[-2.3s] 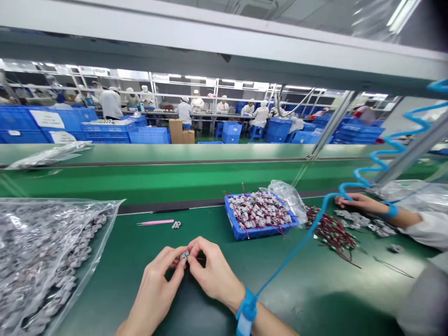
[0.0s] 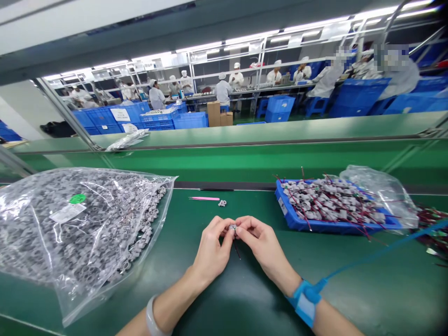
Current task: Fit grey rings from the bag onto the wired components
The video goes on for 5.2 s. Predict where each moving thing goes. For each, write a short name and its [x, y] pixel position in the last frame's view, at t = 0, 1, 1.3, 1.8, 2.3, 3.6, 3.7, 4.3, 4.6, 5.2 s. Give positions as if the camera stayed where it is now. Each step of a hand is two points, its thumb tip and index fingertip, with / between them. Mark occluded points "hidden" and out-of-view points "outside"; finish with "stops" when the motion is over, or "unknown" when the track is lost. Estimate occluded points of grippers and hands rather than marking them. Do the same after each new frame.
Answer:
grey plastic ring: hidden hidden hidden hidden hidden hidden hidden hidden [226, 215] [232, 223]
small green circuit board with wires: hidden hidden hidden hidden hidden [231, 228] [231, 226] [238, 224] [241, 222] [237, 227]
left hand: [235, 228]/[243, 224] [235, 228]/[239, 222] [234, 227]/[236, 220] [238, 228]/[237, 219] [233, 227]/[236, 223] [169, 205]/[175, 202] [156, 210]/[163, 205] [161, 207]/[168, 204] [231, 217]/[229, 211] [240, 230]/[238, 216]
right hand: [235, 227]/[242, 235] [237, 226]/[241, 234] [239, 225]/[239, 233] [241, 226]/[241, 236] [338, 189]/[328, 190] [237, 229]/[237, 234] [237, 229]/[234, 232] [242, 223]/[243, 234] [243, 222]/[245, 233] [240, 231]/[244, 239]

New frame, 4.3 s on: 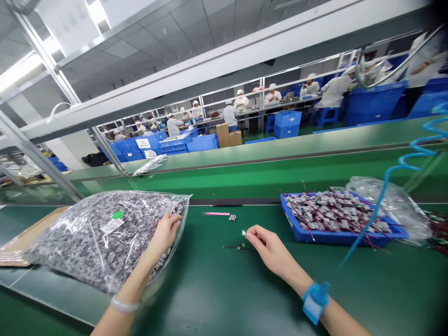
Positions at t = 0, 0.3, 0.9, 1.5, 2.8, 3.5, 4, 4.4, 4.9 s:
grey plastic ring: hidden [234, 226] [239, 233] [242, 237] [242, 237] [244, 240] [245, 237] stops
left hand: [180, 221]/[185, 219] [237, 227]/[236, 222] [245, 238]/[244, 228] [244, 234]/[244, 233] [245, 239]/[247, 236] [244, 243]/[252, 238] [248, 238]/[251, 234] [250, 241]/[249, 237] [252, 240]/[247, 235]
right hand: [247, 232]/[250, 243] [248, 232]/[251, 242] [247, 240]/[251, 248] [249, 243]/[252, 248] [246, 238]/[251, 247] [246, 240]/[252, 249] [249, 237]/[253, 245] stops

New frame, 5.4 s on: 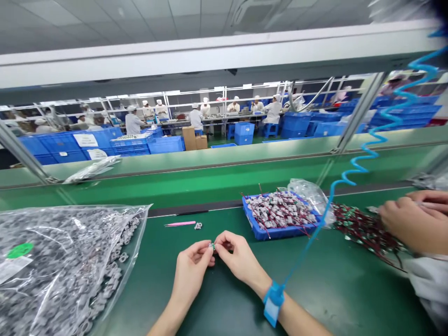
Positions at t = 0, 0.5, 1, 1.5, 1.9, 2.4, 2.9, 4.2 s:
grey plastic ring: [212, 245] [213, 245] [213, 249] [208, 252] [234, 223] hidden hidden hidden
small green circuit board with wires: [214, 247] [214, 246] [214, 246] [210, 252] [236, 225] hidden hidden hidden
grey plastic ring: [198, 226] [198, 226] [198, 226] [198, 226] [198, 226] [198, 226] [198, 226] [196, 241]
left hand: [216, 247]/[213, 243] [216, 254]/[216, 245] [212, 245]/[215, 241] [208, 244]/[214, 245] [208, 241]/[209, 231] [215, 249]/[215, 247] [199, 242]/[204, 239] [198, 240]/[196, 238]
right hand: [216, 244]/[216, 249] [218, 248]/[218, 256] [214, 246]/[216, 244] [211, 253]/[215, 255] [239, 222]/[240, 227] [285, 198]/[285, 195] [222, 226]/[221, 231] [215, 235]/[218, 242]

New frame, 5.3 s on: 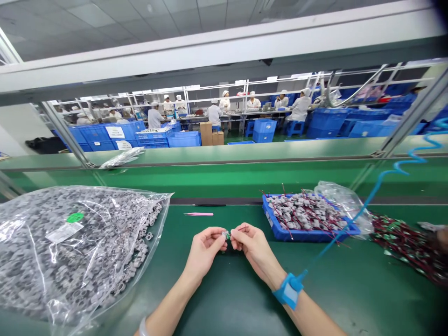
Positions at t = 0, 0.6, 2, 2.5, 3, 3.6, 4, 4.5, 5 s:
small green circuit board with wires: [227, 251] [227, 251] [227, 251] [227, 251] [227, 251] [227, 251] [224, 252] [223, 245] [224, 241]
left hand: [229, 235]/[227, 233] [228, 238]/[229, 234] [228, 241]/[231, 237] [225, 240]/[230, 236] [227, 241]/[226, 232] [221, 237]/[227, 237] [202, 232]/[207, 229] [148, 238]/[156, 235] [192, 232]/[194, 226]
right hand: [230, 229]/[236, 234] [230, 231]/[237, 237] [231, 241]/[233, 246] [230, 239]/[231, 246] [237, 236]/[235, 243] [308, 209]/[304, 210] [230, 247]/[229, 253] [228, 244]/[227, 251] [226, 239]/[227, 244]

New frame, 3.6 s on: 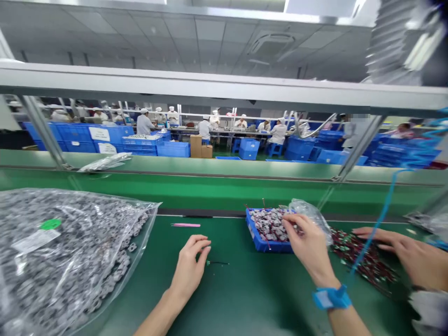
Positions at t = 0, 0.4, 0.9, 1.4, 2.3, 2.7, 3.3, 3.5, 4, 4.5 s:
grey plastic ring: hidden hidden hidden [181, 238] [206, 248] [207, 248] stops
small green circuit board with wires: [209, 263] [209, 262] [210, 254] [211, 249] stops
left hand: [209, 245]/[214, 246] [190, 242]/[196, 239] [133, 248]/[141, 244] [181, 241]/[182, 235] [212, 248]/[211, 245] [213, 246]/[211, 246] [212, 248]/[210, 246] stops
right hand: [283, 220]/[280, 222] [216, 257]/[215, 263] [214, 253]/[213, 260] [214, 248]/[213, 253] [216, 249]/[210, 254] [216, 249]/[210, 255] [217, 250]/[210, 256] [215, 249]/[210, 256] [211, 249]/[215, 255] [216, 247]/[213, 253]

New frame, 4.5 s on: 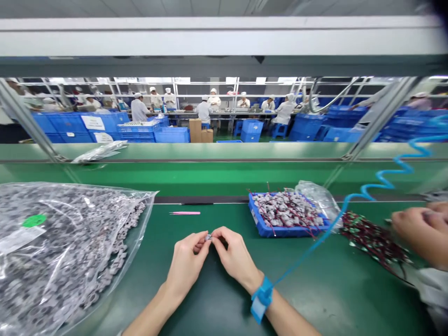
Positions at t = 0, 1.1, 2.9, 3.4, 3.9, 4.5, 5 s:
grey plastic ring: hidden hidden hidden hidden [199, 230] [207, 241] [209, 238]
left hand: [210, 240]/[212, 235] [215, 245]/[217, 239] [138, 238]/[143, 229] unknown
right hand: [215, 236]/[212, 243] [349, 257]/[341, 248] unknown

